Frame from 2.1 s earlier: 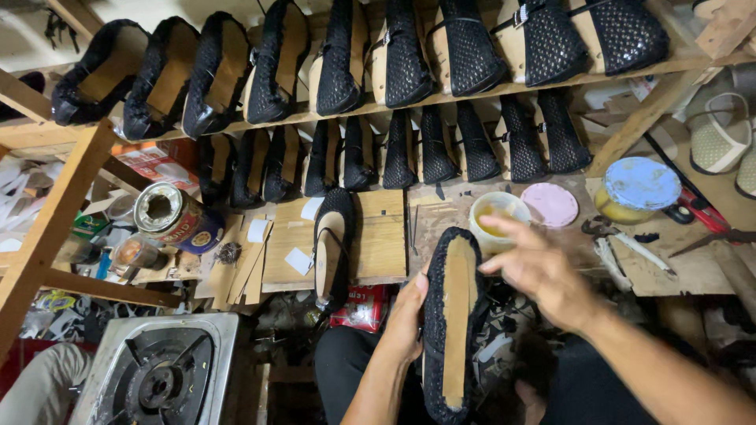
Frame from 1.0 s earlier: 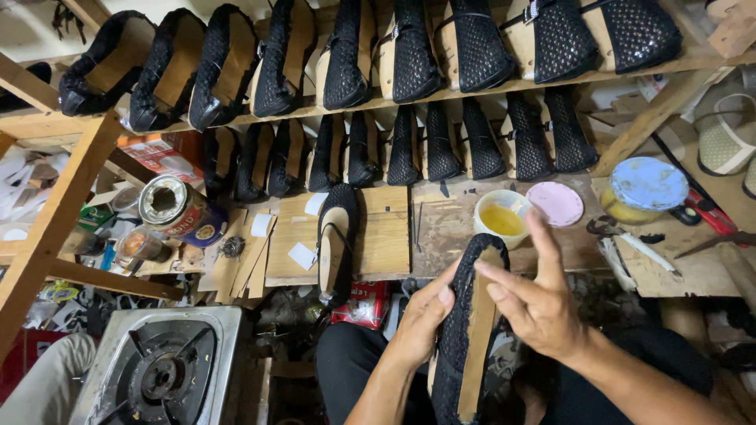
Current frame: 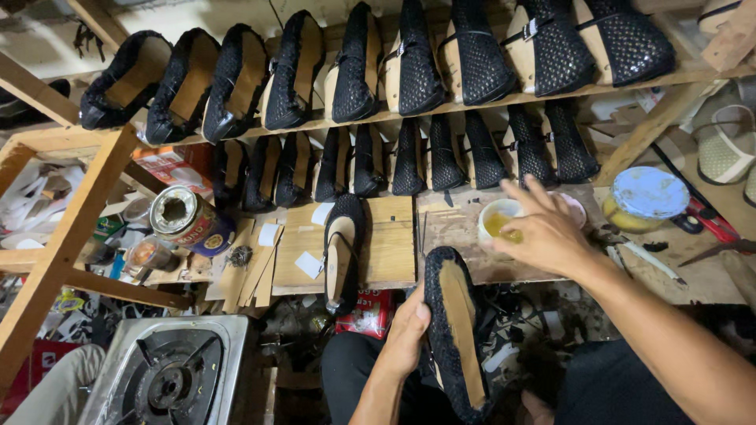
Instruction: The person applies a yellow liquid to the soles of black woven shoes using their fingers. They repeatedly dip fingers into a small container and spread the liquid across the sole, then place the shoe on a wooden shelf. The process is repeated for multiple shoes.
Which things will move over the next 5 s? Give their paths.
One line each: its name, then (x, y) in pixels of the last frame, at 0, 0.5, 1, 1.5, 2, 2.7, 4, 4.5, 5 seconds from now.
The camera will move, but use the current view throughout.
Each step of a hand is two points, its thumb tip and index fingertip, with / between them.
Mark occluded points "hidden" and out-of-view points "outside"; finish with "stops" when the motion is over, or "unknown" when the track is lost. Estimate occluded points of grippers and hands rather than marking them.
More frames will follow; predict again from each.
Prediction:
black woven shoe with tan sole: (457, 333) (474, 333) (473, 336) (472, 332) (473, 330) (445, 300) (458, 274) (458, 279) (461, 280)
left hand: (424, 306)/(441, 271) (448, 311)/(465, 272) (456, 323)/(467, 274) (458, 329)/(463, 274) (461, 331)/(462, 275) (373, 274)/(432, 257) (431, 274)/(438, 236) (432, 270)/(441, 244) (426, 268)/(444, 246)
right hand: (493, 252)/(505, 238) (480, 322)/(467, 267) (485, 302)/(472, 283) (492, 300)/(480, 273) (494, 288)/(484, 260) (535, 252)/(516, 213) (466, 340)/(449, 300) (468, 347)/(446, 325) (460, 356)/(439, 330)

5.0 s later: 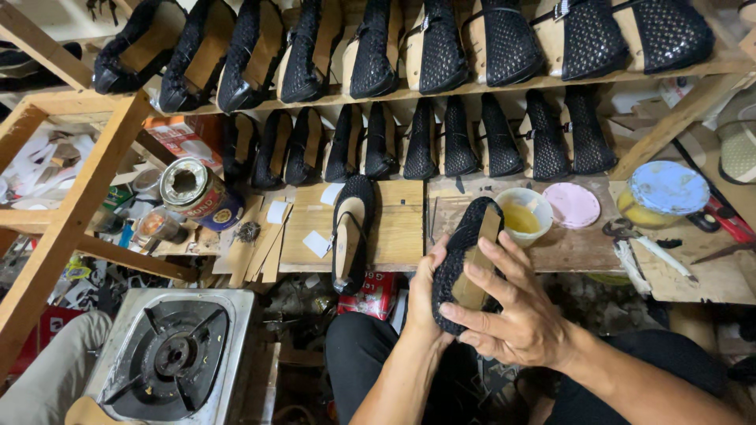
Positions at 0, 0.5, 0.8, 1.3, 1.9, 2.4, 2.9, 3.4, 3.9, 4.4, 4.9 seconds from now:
black woven shoe with tan sole: (468, 267) (470, 268) (468, 264) (469, 263) (445, 273) (453, 284) (463, 282) (456, 278) (463, 281) (445, 286) (452, 284)
left hand: (434, 253)/(453, 232) (438, 252)/(460, 233) (443, 258)/(448, 226) (443, 271)/(441, 223) (419, 282)/(415, 242) (426, 278)/(427, 244) (440, 282)/(439, 245) (437, 281)/(428, 242) (442, 279)/(436, 242) (418, 279)/(419, 248) (426, 279)/(424, 245)
right hand: (465, 340)/(445, 314) (476, 350)/(458, 325) (479, 341)/(463, 316) (480, 320)/(464, 297) (493, 248)/(505, 222) (517, 277)/(498, 256) (479, 318)/(469, 280) (475, 344)/(461, 320) (478, 335)/(464, 314) (507, 259)/(517, 244) (504, 266)/(506, 259)

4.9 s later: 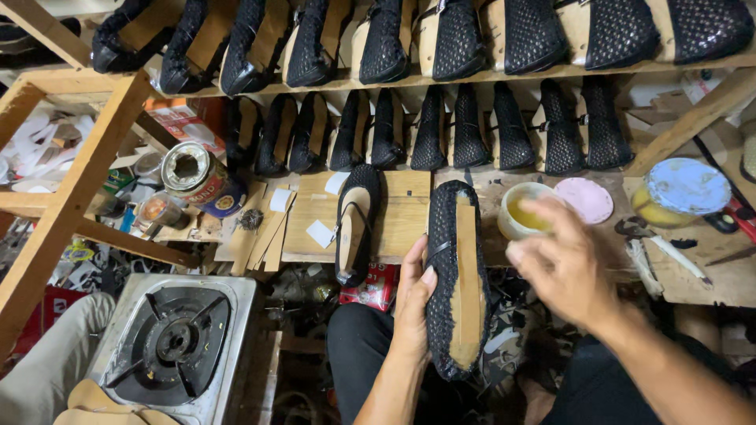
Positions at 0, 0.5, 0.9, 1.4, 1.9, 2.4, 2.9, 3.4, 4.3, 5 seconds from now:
black woven shoe with tan sole: (456, 279) (461, 281) (447, 290) (453, 298) (469, 305) (471, 307) (456, 310) (450, 311) (458, 308) (463, 309)
left hand: (430, 273)/(429, 237) (441, 275)/(438, 239) (422, 281)/(422, 245) (428, 284)/(437, 250) (449, 291)/(460, 254) (447, 297)/(461, 257) (431, 298)/(448, 261) (423, 303)/(440, 262) (439, 310)/(445, 262) (443, 312)/(448, 263)
right hand: (510, 261)/(512, 254) (484, 356)/(463, 335) (510, 249)/(519, 220) (529, 222)/(534, 235) (499, 285)/(493, 242) (503, 271)/(491, 252) (525, 240)/(528, 223) (522, 221)/(534, 226) (496, 266)/(492, 237) (509, 258)/(505, 232)

